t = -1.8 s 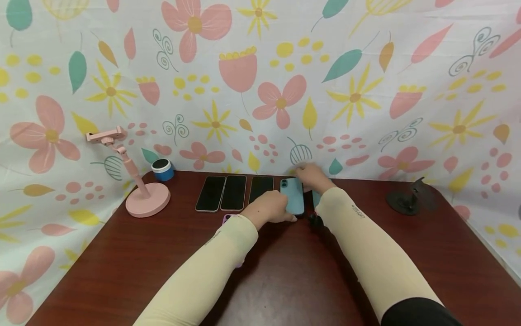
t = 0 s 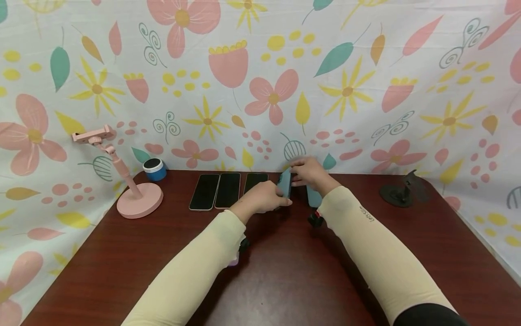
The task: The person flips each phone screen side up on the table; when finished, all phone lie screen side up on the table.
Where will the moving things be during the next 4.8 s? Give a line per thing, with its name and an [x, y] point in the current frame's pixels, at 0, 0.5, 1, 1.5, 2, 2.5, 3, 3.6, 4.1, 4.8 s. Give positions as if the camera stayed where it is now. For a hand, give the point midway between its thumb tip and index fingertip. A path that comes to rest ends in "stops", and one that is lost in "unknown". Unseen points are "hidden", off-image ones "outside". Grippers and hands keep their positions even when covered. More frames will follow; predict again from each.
left hand: [294, 207] [296, 190] [290, 189] [286, 194] [284, 201] [284, 206] [289, 209] [287, 208] [306, 206] [322, 211]
right hand: [298, 166] [298, 164] [298, 164] [297, 169] [296, 171] [293, 173] [292, 175] [293, 177] [305, 164] [336, 175]

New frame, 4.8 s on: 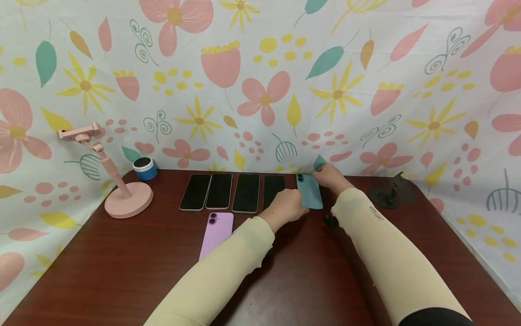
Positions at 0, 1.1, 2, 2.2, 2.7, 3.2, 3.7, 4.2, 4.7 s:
light blue phone: [309, 191] [310, 191] [309, 190] [306, 190] [304, 189] [302, 188] [304, 188] [301, 188] [298, 191]
left hand: [313, 212] [313, 215] [314, 214] [314, 214] [316, 215] [318, 213] [315, 207] [316, 195] [313, 190]
right hand: [326, 176] [321, 177] [326, 172] [327, 175] [327, 174] [325, 172] [320, 170] [316, 168] [312, 168]

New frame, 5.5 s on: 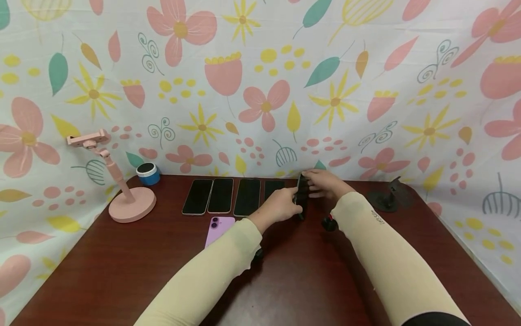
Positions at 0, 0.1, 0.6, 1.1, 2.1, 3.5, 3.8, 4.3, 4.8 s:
left hand: [308, 197] [307, 197] [305, 198] [304, 203] [306, 215] [262, 200] [233, 214] [227, 240] [222, 259]
right hand: [314, 172] [315, 173] [313, 179] [312, 182] [314, 183] [276, 184] [254, 195] [238, 214] [235, 217]

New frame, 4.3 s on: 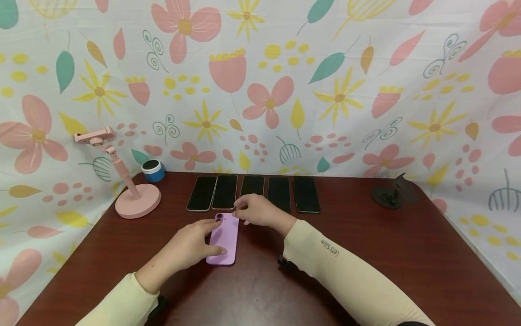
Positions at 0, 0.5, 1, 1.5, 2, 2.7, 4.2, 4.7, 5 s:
left hand: [232, 237] [226, 255] [227, 258] [227, 260] [227, 260] [227, 257] [232, 246] stops

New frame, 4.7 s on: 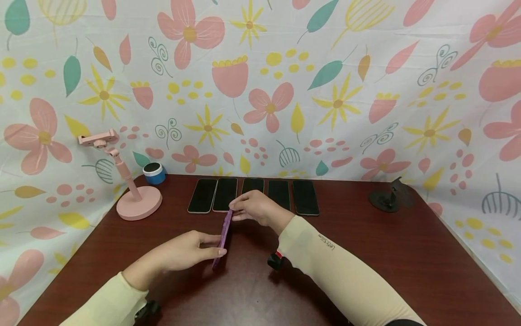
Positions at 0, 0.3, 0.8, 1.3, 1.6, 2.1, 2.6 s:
left hand: [234, 245] [232, 244] [228, 236] [222, 234] [217, 233] [215, 241] [215, 246]
right hand: [238, 207] [238, 207] [235, 208] [237, 207] [235, 208] [236, 210] [234, 216]

